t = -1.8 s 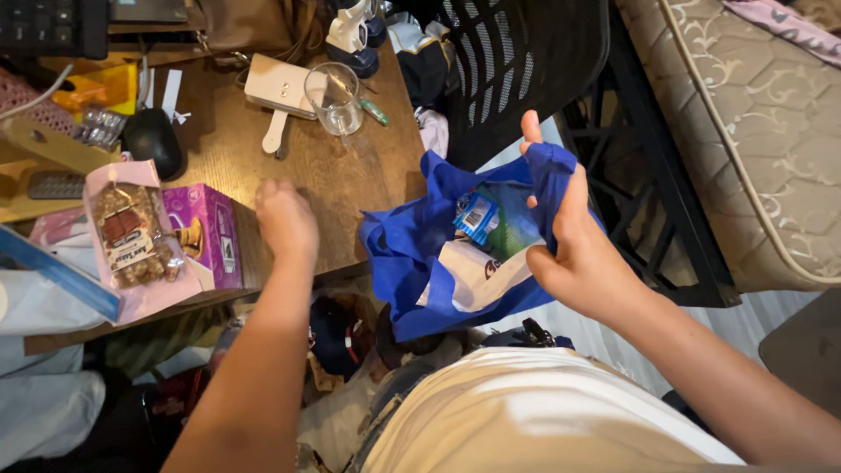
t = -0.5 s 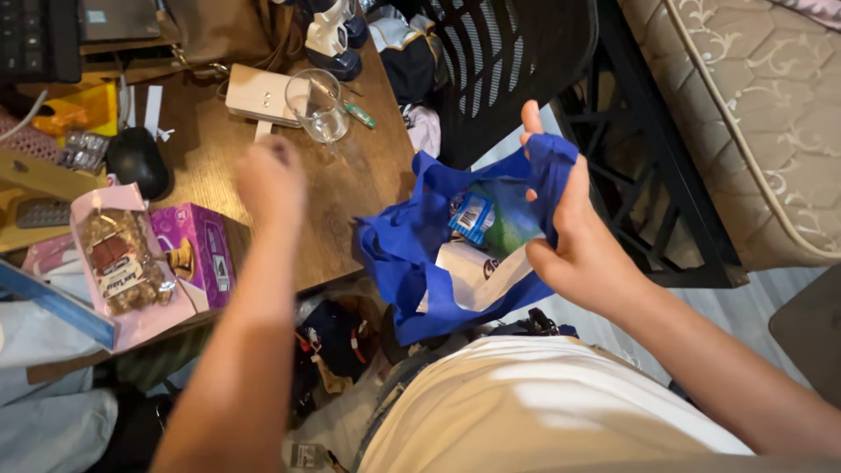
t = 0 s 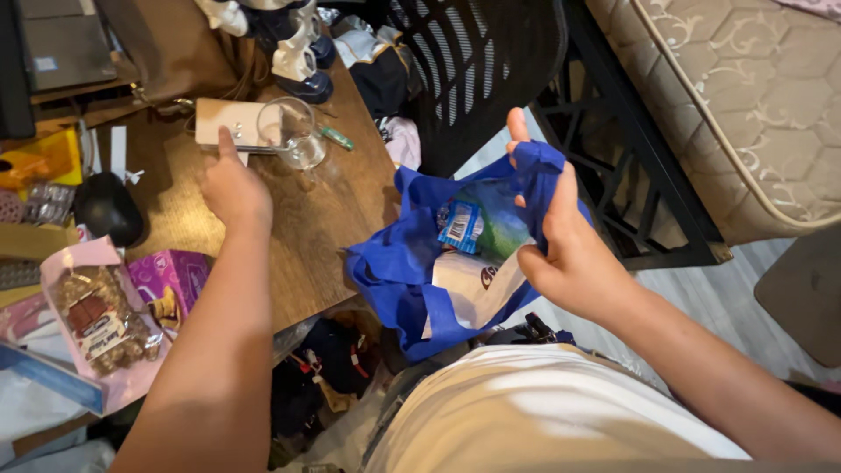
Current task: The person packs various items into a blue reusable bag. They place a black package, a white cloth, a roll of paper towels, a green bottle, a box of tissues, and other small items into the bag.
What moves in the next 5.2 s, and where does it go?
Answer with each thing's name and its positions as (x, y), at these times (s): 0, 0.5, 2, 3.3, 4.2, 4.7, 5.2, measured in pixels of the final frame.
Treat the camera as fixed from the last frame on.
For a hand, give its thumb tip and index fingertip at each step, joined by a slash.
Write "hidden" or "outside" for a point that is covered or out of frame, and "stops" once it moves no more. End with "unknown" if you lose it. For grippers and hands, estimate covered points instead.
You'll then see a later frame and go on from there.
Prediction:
blue reusable bag: (453, 252) (457, 262) (471, 274) (462, 277) (460, 287) (456, 282) (459, 274)
beige wallet: (236, 125) (243, 183) (266, 192) (287, 211) (100, 289) (81, 306) (81, 306)
clear pen: (263, 148) (263, 148) (263, 148) (263, 148) (263, 148) (263, 148) (293, 239)
left hand: (233, 163)/(218, 129) (261, 203)/(246, 204) (260, 182)/(236, 186) (293, 201)/(256, 210) (67, 282)/(49, 300) (188, 244)/(170, 221) (287, 265)/(275, 263)
right hand: (535, 247)/(516, 145) (533, 252)/(515, 149) (543, 268)/(530, 158) (534, 274)/(519, 163) (516, 273)/(492, 176) (513, 268)/(486, 172) (520, 262)/(497, 166)

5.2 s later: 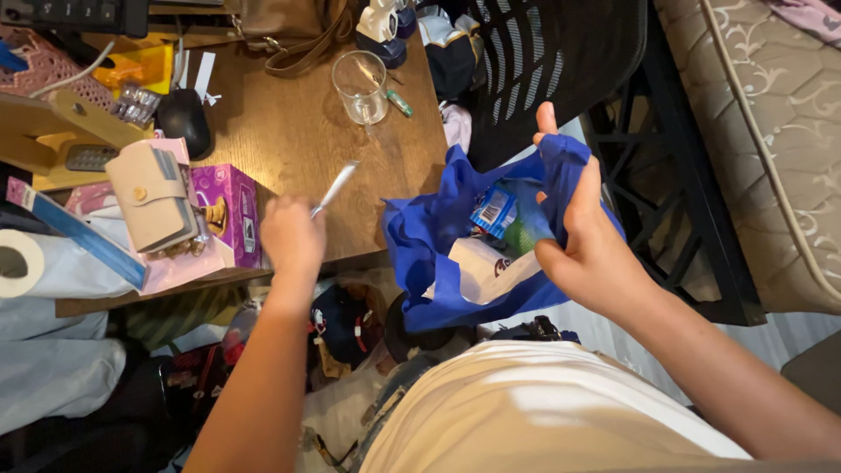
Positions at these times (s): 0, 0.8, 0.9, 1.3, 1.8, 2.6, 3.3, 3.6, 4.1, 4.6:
blue reusable bag: (489, 236) (493, 193) (492, 187) (486, 180) (490, 189) (487, 186) (496, 204) (495, 207) (498, 203) (489, 191)
clear pen: (334, 189) (283, 212) stops
black computer mouse: (184, 124) (184, 124) (184, 124) (184, 124) (184, 124) (184, 124) (216, 121) (223, 122) (248, 114) (218, 87)
white paper strip: (204, 75) (204, 75) (201, 64) (196, 66) (248, 118) (258, 99) (233, 146) (241, 142) (277, 141) (277, 141)
white paper strip: (183, 70) (183, 70) (183, 70) (183, 70) (183, 70) (172, 80) (257, 106) (262, 113) (285, 125) (285, 125)
left hand: (323, 212)/(313, 208) (254, 106)/(205, 88) (246, 95)/(193, 80) (240, 82)/(186, 78) (301, 105)/(261, 96) (237, 85)/(182, 82) (295, 110)/(269, 105) (312, 125)/(288, 110) (250, 127)/(225, 101) (228, 114)/(190, 79)
right hand: (550, 240)/(551, 137) (544, 205)/(555, 90) (545, 202)/(546, 89) (548, 199)/(528, 89) (545, 205)/(536, 95) (551, 201)/(528, 99) (549, 217)/(534, 128) (552, 222)/(545, 112) (551, 216)/(530, 115) (538, 203)/(520, 98)

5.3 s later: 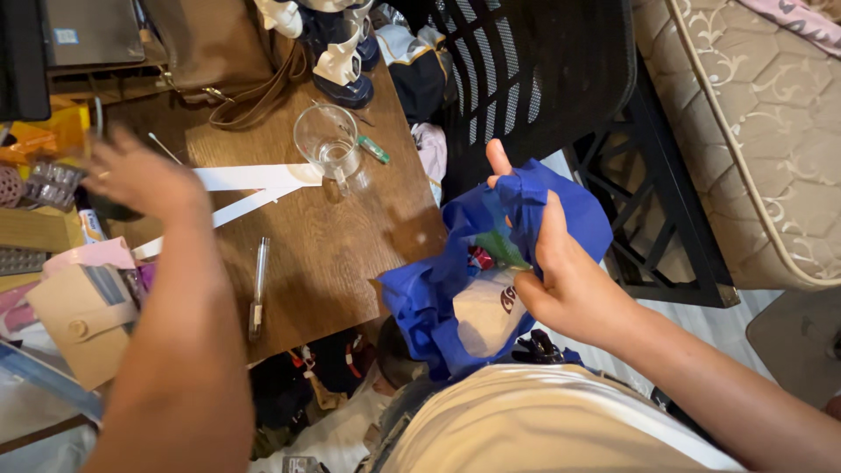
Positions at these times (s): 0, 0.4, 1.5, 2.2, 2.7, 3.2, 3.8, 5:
blue reusable bag: (489, 273) (497, 283) (515, 313) (528, 319) (532, 323) (551, 311) (530, 309) (529, 321)
black computer mouse: (113, 200) (121, 180) stops
white paper strip: (231, 212) (181, 237) (181, 233) (240, 203) hidden hidden hidden hidden
white paper strip: (244, 177) (261, 177) (297, 176) (304, 183) hidden hidden hidden hidden
cotton swab: (164, 147) (175, 160) (240, 180) hidden hidden hidden hidden hidden
small white paper scrap: (327, 246) (327, 246) (327, 246) (327, 246) (327, 246) (327, 246) (303, 217) hidden
left hand: (171, 156)/(118, 133) (227, 169)/(195, 158) (248, 192)/(252, 187) (283, 202)/(275, 188) (528, 261)/(534, 243) (514, 294)/(508, 265) (329, 219)/(297, 199) (379, 317)/(382, 310)
right hand: (536, 273)/(501, 172) (542, 282)/(524, 179) (587, 309)/(582, 202) (605, 313)/(603, 215) (599, 328)/(593, 230) (653, 315)/(666, 206) (626, 305)/(624, 206) (611, 316)/(608, 213)

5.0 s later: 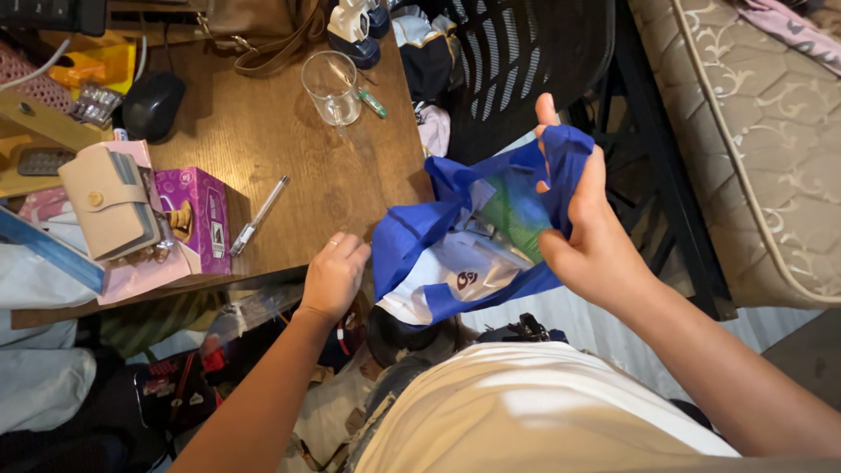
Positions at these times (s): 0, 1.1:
left hand: (362, 258)/(365, 252) (435, 209)/(442, 202)
right hand: (556, 233)/(550, 123) (539, 243)/(539, 135)

